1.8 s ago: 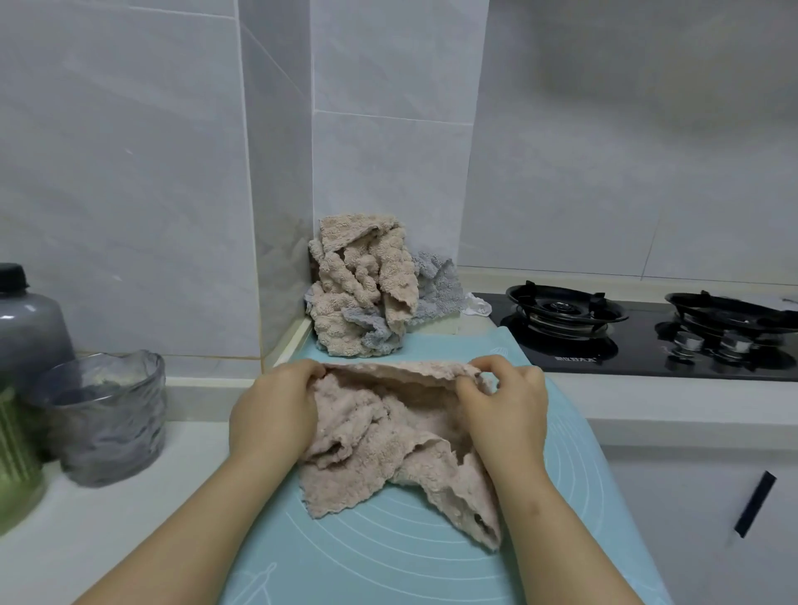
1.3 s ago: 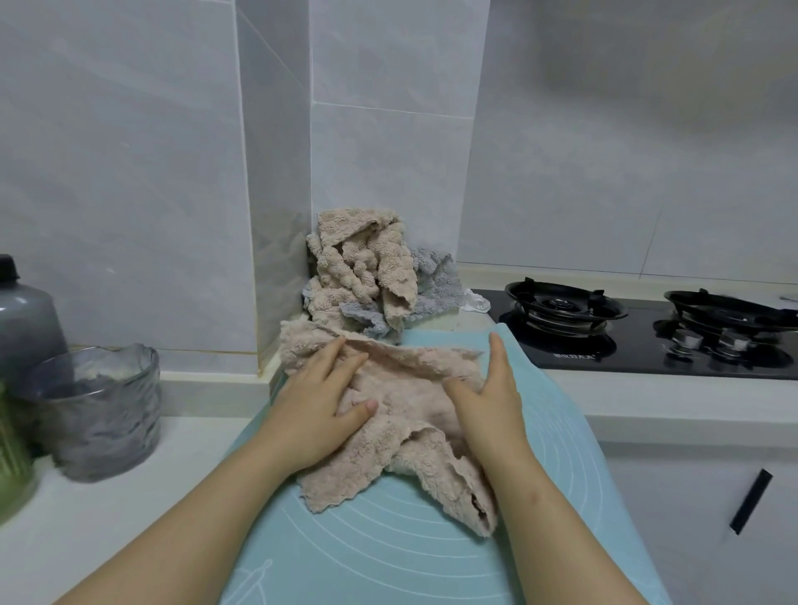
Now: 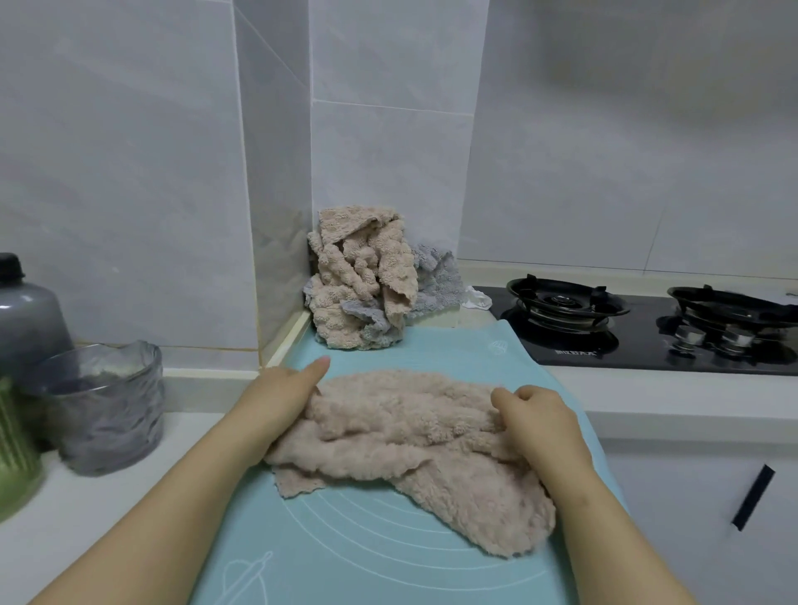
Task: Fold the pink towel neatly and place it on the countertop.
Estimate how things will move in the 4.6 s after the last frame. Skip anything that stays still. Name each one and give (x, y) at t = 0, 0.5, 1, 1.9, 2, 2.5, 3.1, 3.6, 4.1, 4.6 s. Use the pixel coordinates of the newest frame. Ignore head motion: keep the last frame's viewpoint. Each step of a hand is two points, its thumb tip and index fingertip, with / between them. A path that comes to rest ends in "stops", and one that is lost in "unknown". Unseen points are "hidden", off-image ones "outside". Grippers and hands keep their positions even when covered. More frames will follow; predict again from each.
pink towel: (411, 443) (411, 444) (413, 439) (408, 443) (408, 443) (417, 415) (409, 454) (403, 484) (407, 475) (416, 473)
left hand: (330, 356)/(323, 397) (325, 400)/(329, 389) (347, 367)/(342, 331) (376, 523)/(389, 466) (368, 526)/(390, 467) (345, 383)/(348, 364) (355, 355)/(361, 395) (329, 391)/(332, 395) (341, 399)/(335, 384) (378, 423)/(379, 396)
right hand: (499, 399)/(514, 416) (483, 413)/(457, 392) (486, 401)/(500, 353) (396, 503)/(407, 474) (395, 526)/(394, 477) (466, 413)/(461, 422) (489, 386)/(480, 393) (476, 409)/(468, 400) (488, 409)/(485, 392) (441, 474)/(436, 451)

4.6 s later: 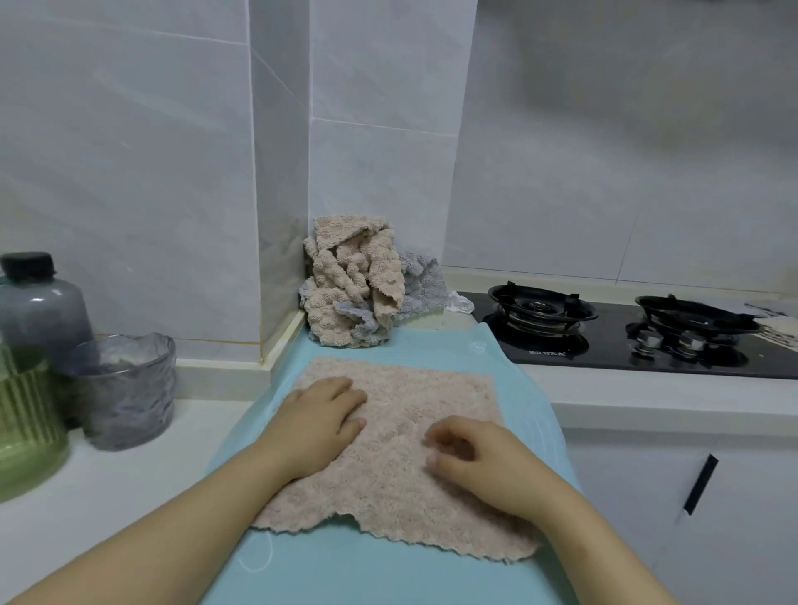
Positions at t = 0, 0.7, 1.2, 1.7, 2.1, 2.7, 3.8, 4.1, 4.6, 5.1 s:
pink towel: (399, 452) (394, 439) (401, 444) (401, 421) (404, 399) (407, 413) (407, 405) (407, 422) (406, 417) (404, 415)
left hand: (366, 408)/(367, 386) (315, 464)/(349, 450) (283, 474)/(297, 481) (305, 364)/(308, 353) (313, 347)/(314, 353) (322, 371)/(329, 365) (332, 362)/(336, 354) (346, 366)/(342, 369) (332, 363)/(336, 369) (342, 359)/(338, 359)
right hand: (420, 449)/(416, 431) (470, 490)/(459, 488) (528, 499)/(506, 498) (510, 400)/(528, 414) (498, 367)/(500, 380) (489, 394)/(479, 399) (510, 382)/(494, 378) (499, 400)/(498, 406) (507, 388)/(504, 399) (485, 378)/(489, 382)

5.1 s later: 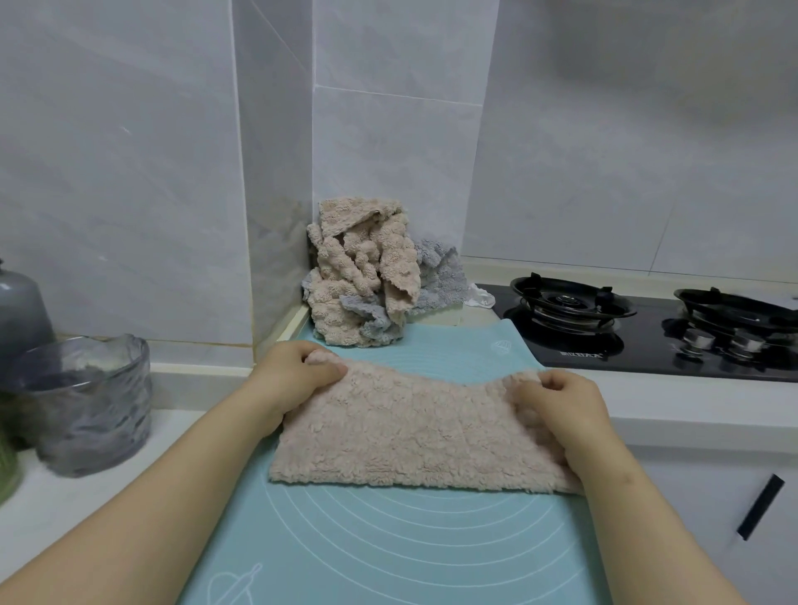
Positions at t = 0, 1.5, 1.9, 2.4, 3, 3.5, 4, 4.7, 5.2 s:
pink towel: (421, 432) (425, 449) (423, 417) (421, 424) (420, 424) (405, 420) (369, 410) (343, 413) (360, 417)
left hand: (349, 365)/(344, 364) (341, 390)/(337, 374) (317, 357)/(334, 352) (338, 399)/(340, 361) (411, 439)/(409, 392) (385, 332)/(388, 341) (379, 357)/(366, 345) (304, 398)/(313, 355) (353, 372)/(353, 344)
right hand: (516, 388)/(522, 394) (522, 392)/(536, 378) (537, 385)/(529, 352) (510, 413)/(531, 400) (519, 410)/(526, 379) (446, 376)/(447, 335) (445, 362)/(439, 355) (376, 417)/(367, 389) (380, 372)/(375, 359)

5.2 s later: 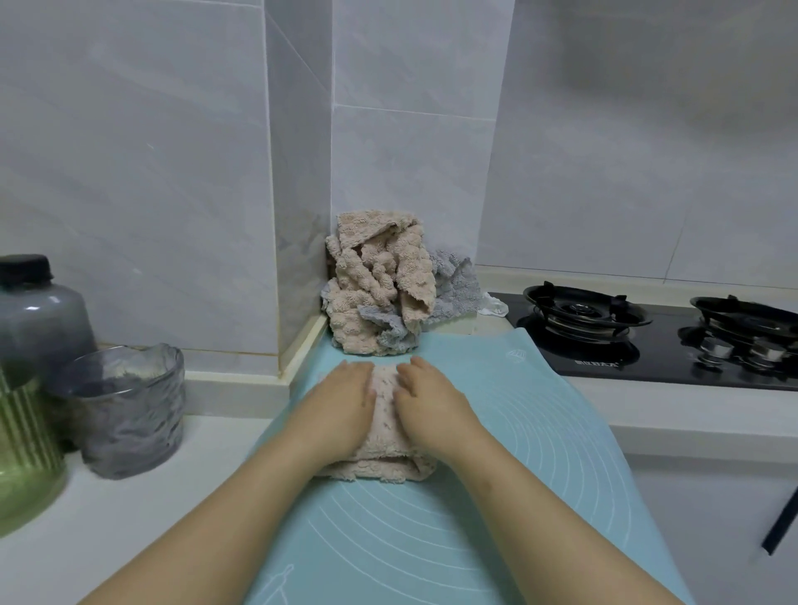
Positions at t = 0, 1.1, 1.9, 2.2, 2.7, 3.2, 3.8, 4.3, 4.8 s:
pink towel: (380, 424) (373, 419) (440, 375) (651, 322) outside outside outside outside outside
left hand: (373, 380)/(372, 353) (361, 404)/(352, 376) (392, 369)/(371, 329) (553, 347)/(573, 330) outside outside outside outside outside
right hand: (399, 380)/(394, 368) (381, 396)/(420, 361) (443, 379)/(445, 357) (625, 349)/(624, 309) outside outside outside outside outside

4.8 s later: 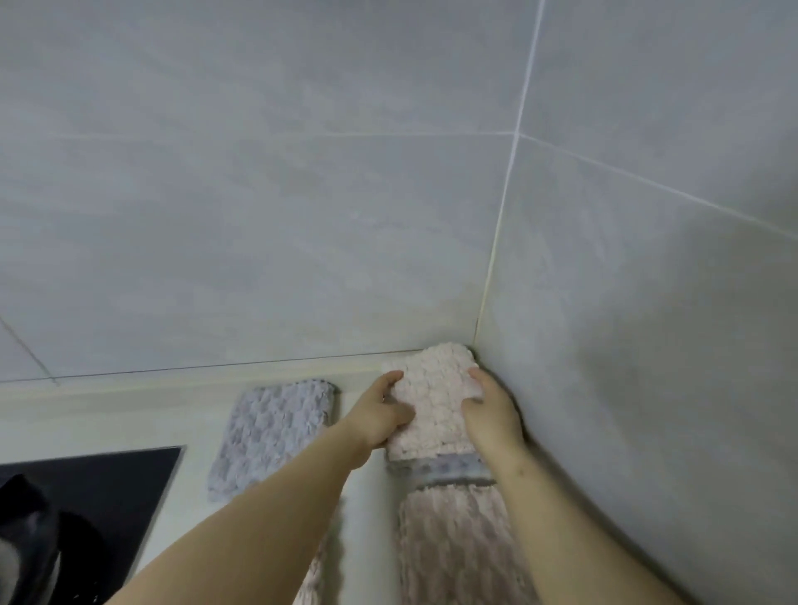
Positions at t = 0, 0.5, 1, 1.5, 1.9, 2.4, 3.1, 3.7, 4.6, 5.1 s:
pink towel: (431, 403) (427, 413) (423, 415) (387, 478) hidden hidden hidden hidden hidden hidden
left hand: (412, 412)/(407, 374) (418, 420)/(407, 381) (412, 420)/(398, 379) outside unknown
right hand: (473, 402)/(467, 366) (445, 404)/(442, 372) (440, 407)/(443, 374) (85, 551)/(91, 527) unknown

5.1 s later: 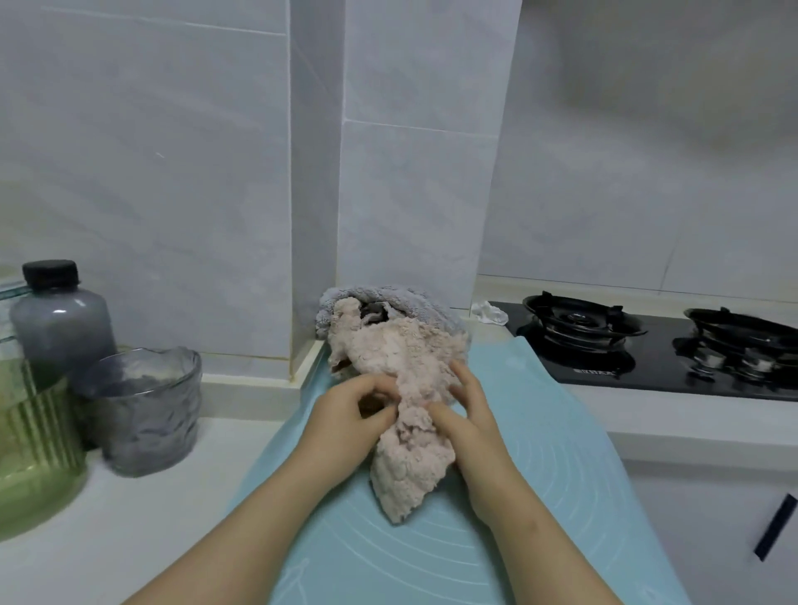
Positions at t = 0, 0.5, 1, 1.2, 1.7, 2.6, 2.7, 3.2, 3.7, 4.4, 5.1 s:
pink towel: (405, 405) (405, 434) (403, 467) (408, 480) (412, 478) (406, 482) (408, 483) (418, 494) stops
left hand: (398, 408)/(407, 400) (400, 407)/(371, 354) (339, 394)/(341, 385) (384, 417)/(374, 420) (389, 438)/(385, 393) (352, 430)/(370, 414) (334, 414)/(350, 420) (391, 432)/(389, 411) (434, 473)/(423, 421) (406, 425)/(403, 402) (379, 428)/(368, 408)
right hand: (418, 399)/(436, 356) (469, 380)/(448, 376) (435, 437)/(450, 389) (430, 441)/(421, 415) (450, 432)/(427, 384) (478, 426)/(471, 418) (484, 427)/(479, 427) (506, 420)/(503, 413) (509, 445)/(518, 455) (526, 435)/(513, 436) (520, 449)/(504, 458)

